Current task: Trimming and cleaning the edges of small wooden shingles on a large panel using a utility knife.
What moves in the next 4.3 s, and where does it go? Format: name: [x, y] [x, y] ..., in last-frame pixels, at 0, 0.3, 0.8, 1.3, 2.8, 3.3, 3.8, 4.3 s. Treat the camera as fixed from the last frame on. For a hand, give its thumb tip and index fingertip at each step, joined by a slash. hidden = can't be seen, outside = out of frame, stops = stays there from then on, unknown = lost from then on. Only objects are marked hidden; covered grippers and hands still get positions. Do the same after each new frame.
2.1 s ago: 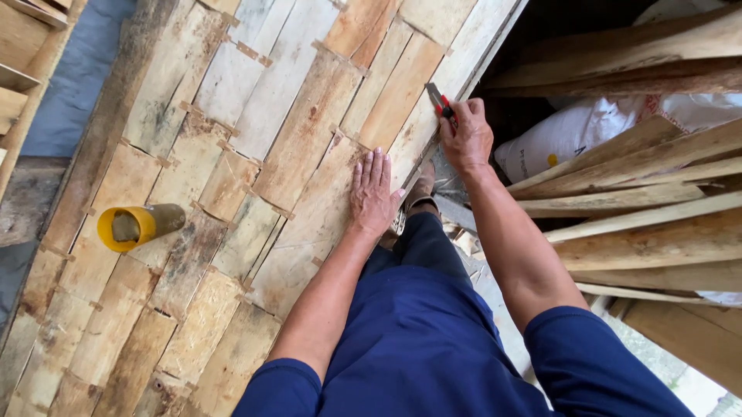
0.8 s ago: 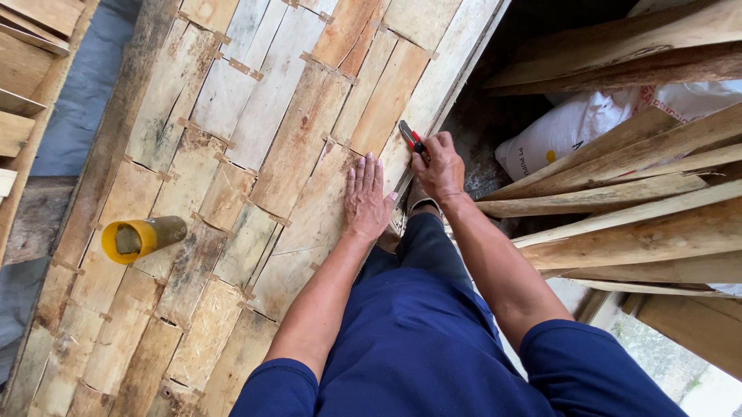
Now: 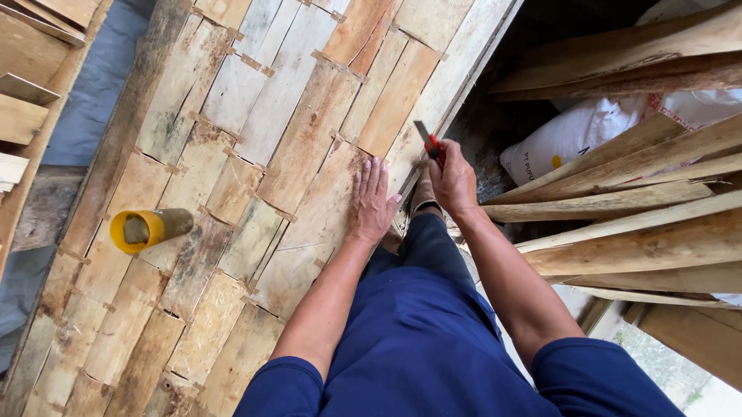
red utility knife: [431, 144] [412, 164] [398, 167] [398, 166] [404, 151] [406, 148] [411, 141] [412, 142]
right hand: [431, 162]/[440, 143] [415, 181]/[414, 154] [412, 180]/[398, 159] [412, 180]/[399, 160] [420, 163]/[406, 150] [421, 154]/[408, 144] [427, 145]/[408, 137] [429, 149]/[412, 136]

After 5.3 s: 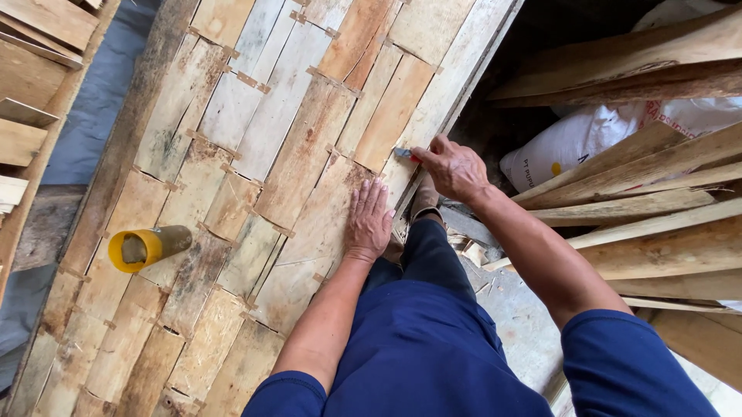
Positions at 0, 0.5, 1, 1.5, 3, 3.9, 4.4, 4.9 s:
red utility knife: [413, 156] [433, 128] [421, 139] [420, 141] [464, 197] [468, 244] [467, 238] [470, 232]
left hand: [392, 211]/[384, 184] [392, 211]/[384, 184] [393, 210]/[385, 183] [393, 209]/[384, 183] [401, 199]/[390, 175] [426, 128]/[429, 111] [428, 129]/[430, 128] [432, 165]/[412, 123]
right hand: [424, 164]/[413, 152] [444, 136]/[436, 124] [431, 147]/[421, 138] [429, 147]/[422, 138] [455, 202]/[454, 193] [462, 252]/[459, 242] [458, 242]/[459, 236] [461, 238]/[462, 233]

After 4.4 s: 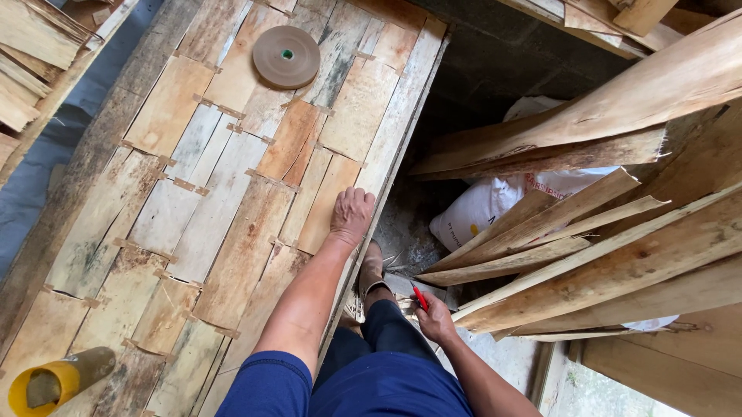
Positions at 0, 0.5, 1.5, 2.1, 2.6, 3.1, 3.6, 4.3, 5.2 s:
red utility knife: [421, 299] [423, 292] [423, 280] [435, 266] [446, 270] [447, 281] [442, 284] [423, 254] [360, 224]
left hand: [366, 204]/[367, 203] [375, 236]/[350, 201] [361, 279]/[338, 247] [358, 289]/[334, 257] [279, 253]/[247, 233] [273, 255]/[247, 235] [261, 268]/[232, 250] [261, 275]/[229, 259] [216, 224]/[164, 224]
right hand: [413, 305]/[413, 298] [416, 300]/[416, 294] [416, 292]/[418, 287] [426, 279]/[429, 275] [439, 284]/[443, 282] [441, 295]/[444, 291] [436, 298]/[441, 290] [416, 270]/[425, 254] [364, 236]/[361, 217]

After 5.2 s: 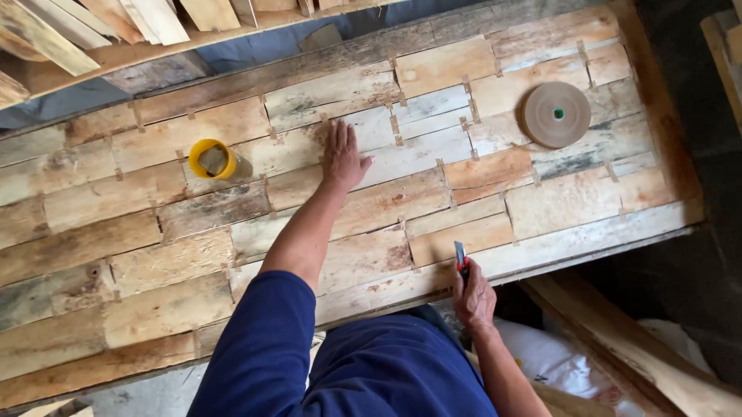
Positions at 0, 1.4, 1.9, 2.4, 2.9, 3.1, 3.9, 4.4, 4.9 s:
red utility knife: [461, 262] [455, 251] [514, 210] [520, 209] [517, 216] [525, 215] [498, 228] [520, 224] [558, 212]
left hand: [374, 156]/[349, 122] [401, 177]/[378, 144] [388, 198]/[371, 166] [378, 203]/[362, 174] [377, 244]/[364, 208] [379, 248]/[366, 210] [384, 251]/[372, 214] [387, 254]/[375, 216] [392, 260]/[376, 222]
right hand: [457, 272]/[467, 258] [448, 262]/[460, 249] [510, 217]/[522, 208] [513, 217]/[528, 212] [517, 217]/[535, 211] [530, 218]/[544, 211] [510, 242]/[525, 224] [522, 232]/[535, 219] [561, 226]/[586, 210]

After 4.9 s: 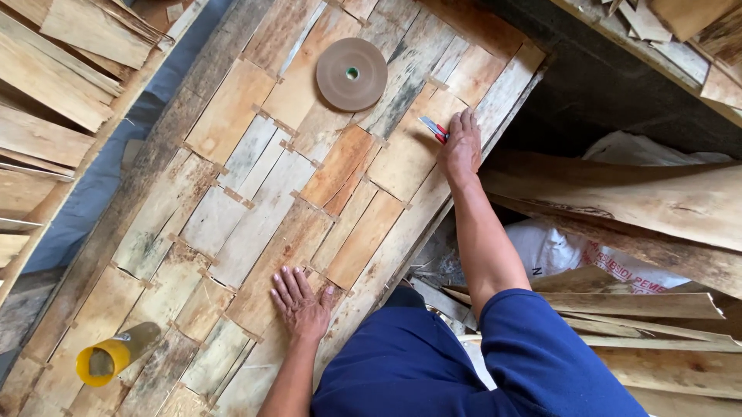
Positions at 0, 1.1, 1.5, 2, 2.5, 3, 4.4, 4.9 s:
red utility knife: [437, 131] [334, 226] [325, 243] [338, 280] [345, 282] [348, 285] [365, 278] [364, 277]
left hand: [331, 286]/[293, 266] [338, 284]/[301, 266] [342, 284]/[304, 261] [304, 278]/[282, 255] [282, 248]/[283, 234] [277, 249]/[279, 246] [270, 298]/[233, 280] [271, 302]/[235, 281]
right hand: [449, 142]/[458, 111] [345, 220]/[332, 193] [340, 236]/[324, 209] [347, 281]/[342, 256] [355, 285]/[354, 266] [355, 287]/[355, 271] [363, 277]/[362, 268] [363, 278]/[360, 269]

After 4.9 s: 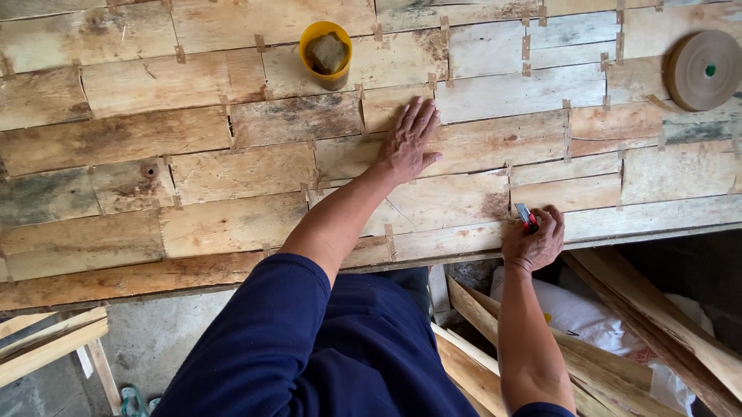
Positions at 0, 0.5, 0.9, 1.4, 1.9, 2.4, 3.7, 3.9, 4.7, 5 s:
red utility knife: [527, 219] [528, 218] [528, 217] [530, 219] [534, 218] [533, 217] [540, 213] [539, 213] [389, 250] [368, 248]
left hand: [442, 157]/[435, 109] [414, 155]/[394, 108] [411, 150]/[388, 105] [414, 168]/[397, 125] [370, 139]/[336, 101] [348, 104]/[314, 81] [364, 118]/[322, 92] [365, 121]/[320, 96] [281, 172]/[246, 145] [281, 173]/[245, 145]
right hand: [524, 218]/[534, 211] [525, 218]/[536, 211] [526, 218]/[535, 210] [529, 220]/[535, 212] [530, 220]/[539, 213] [532, 219]/[542, 212] [538, 212]/[550, 207] [538, 214]/[547, 210] [396, 252]/[392, 237] [372, 251]/[369, 235]

